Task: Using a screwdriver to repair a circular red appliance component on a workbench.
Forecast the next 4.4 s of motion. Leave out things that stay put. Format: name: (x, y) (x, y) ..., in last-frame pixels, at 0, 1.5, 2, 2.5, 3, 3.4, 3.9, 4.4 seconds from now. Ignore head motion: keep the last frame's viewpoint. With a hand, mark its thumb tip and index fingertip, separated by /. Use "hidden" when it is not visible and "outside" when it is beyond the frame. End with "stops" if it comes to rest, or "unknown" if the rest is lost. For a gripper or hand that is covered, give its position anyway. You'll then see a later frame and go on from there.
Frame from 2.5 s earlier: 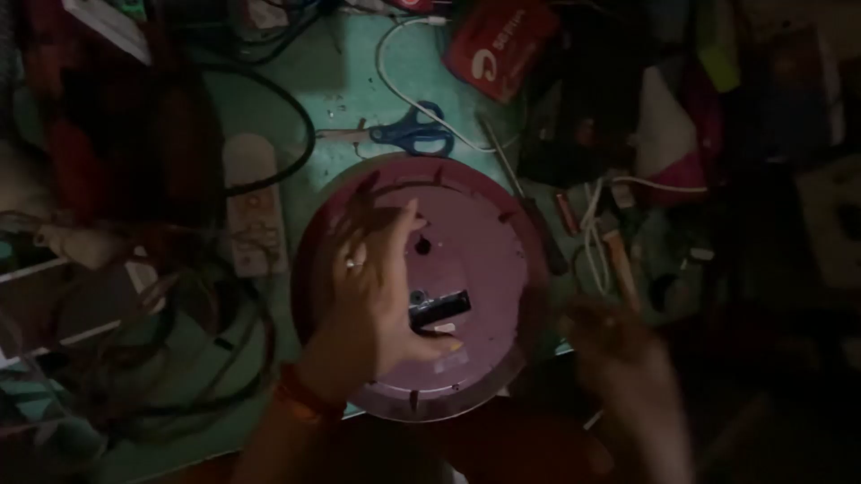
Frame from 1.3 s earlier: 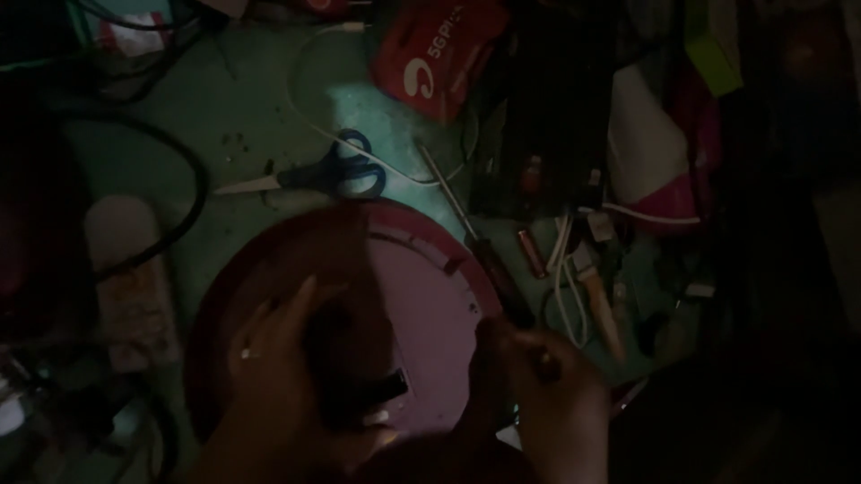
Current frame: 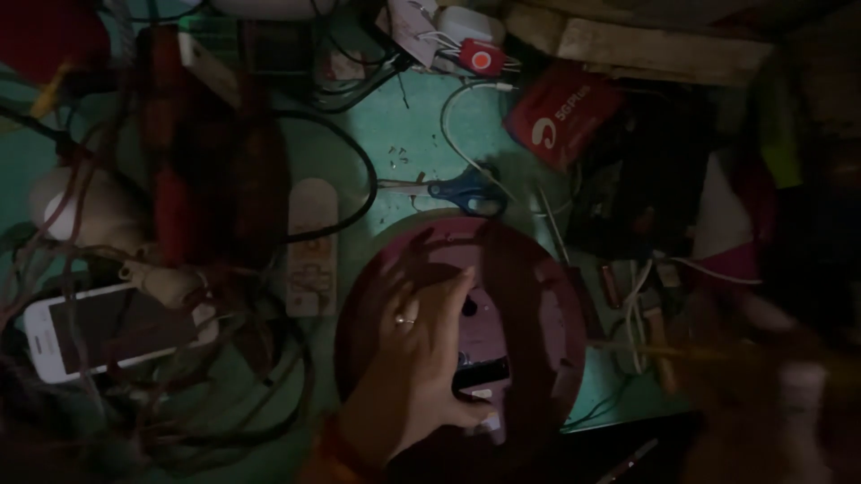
yellow-handled screwdriver: (713, 355) (586, 319) (584, 319) (574, 328) (557, 320) (555, 312) stops
right hand: (837, 324)/(831, 330) (595, 313)/(630, 300) (585, 315)/(624, 299) (569, 335)/(608, 297) (543, 325)/(625, 325) (552, 328)/(614, 313) (555, 322)/(610, 307) (555, 320)/(609, 312)

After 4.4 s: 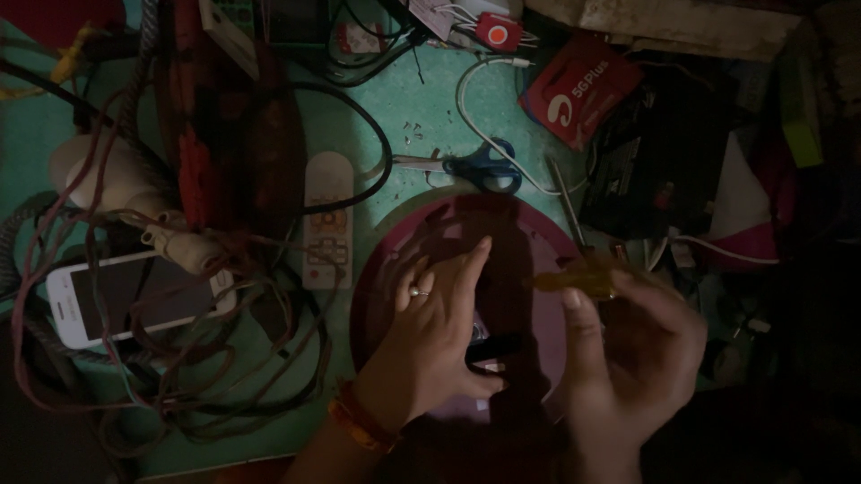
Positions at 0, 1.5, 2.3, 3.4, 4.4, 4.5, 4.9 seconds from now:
yellow-handled screwdriver: (572, 282) (765, 350) (537, 301) (526, 299) stops
right hand: (569, 293)/(625, 283) (680, 307)/(700, 294) (502, 286)/(514, 282) (504, 288)/(513, 282) (502, 288)/(513, 278) (502, 288)/(513, 278) (506, 291)/(515, 288)

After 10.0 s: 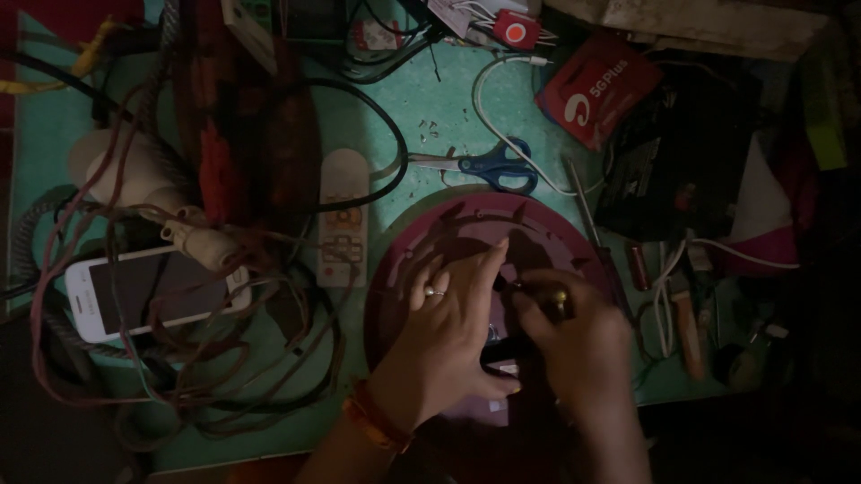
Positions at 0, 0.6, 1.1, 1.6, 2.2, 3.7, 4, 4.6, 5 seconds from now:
yellow-handled screwdriver: (560, 301) (554, 299) (559, 303) (558, 299) (559, 297) (561, 103) (511, 102) (705, 105) (684, 230)
left hand: (521, 392)/(500, 241) (521, 391)/(501, 239) (520, 391)/(500, 240) (521, 391)/(500, 240) (520, 390)/(501, 240) (477, 307)/(502, 239) (479, 299)/(500, 236) (529, 384)/(505, 245) (529, 392)/(507, 239)
right hand: (520, 297)/(535, 277) (521, 293)/(532, 276) (516, 295)/(536, 282) (526, 295)/(537, 277) (527, 288)/(539, 277) (527, 117)/(533, 111) (473, 118)/(481, 111) (695, 98)/(668, 86) unknown

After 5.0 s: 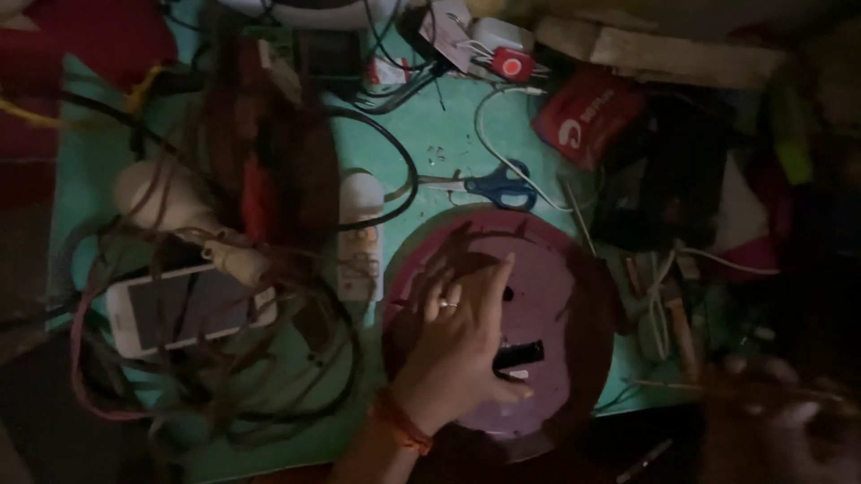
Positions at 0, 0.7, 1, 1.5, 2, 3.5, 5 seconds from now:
yellow-handled screwdriver: (662, 246) (648, 411) (638, 404) (630, 404) (627, 400) (622, 397) (608, 405)

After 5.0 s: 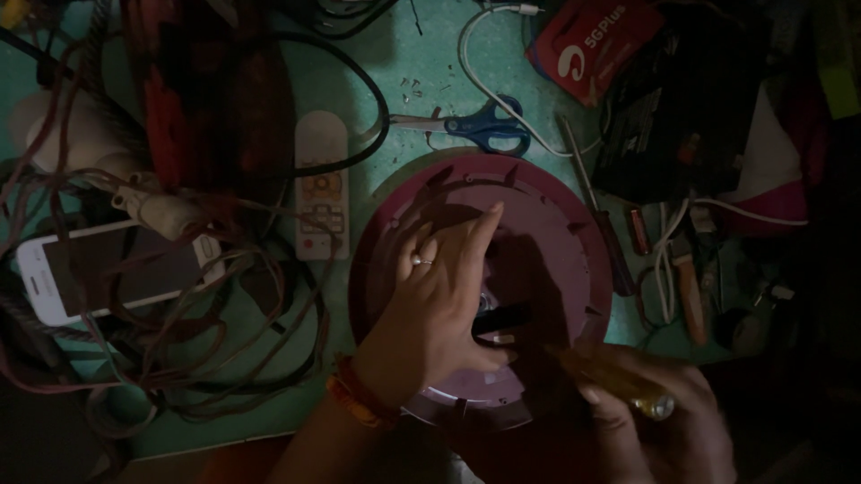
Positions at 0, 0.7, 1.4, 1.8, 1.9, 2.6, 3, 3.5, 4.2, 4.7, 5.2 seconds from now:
yellow-handled screwdriver: (608, 378) (613, 362) (613, 361) (621, 361) (620, 367) (623, 371) (618, 365) (600, 363) (626, 366) (616, 364) (612, 366)
right hand: (595, 383)/(615, 360) (608, 363)/(700, 362) (599, 369)/(679, 364) (603, 362)/(696, 366) (595, 366)/(703, 373) (591, 353)/(707, 374) (584, 357)/(685, 361) (582, 371)/(656, 341) (632, 380)/(687, 343) (609, 382)/(655, 333) (602, 378)/(631, 346)

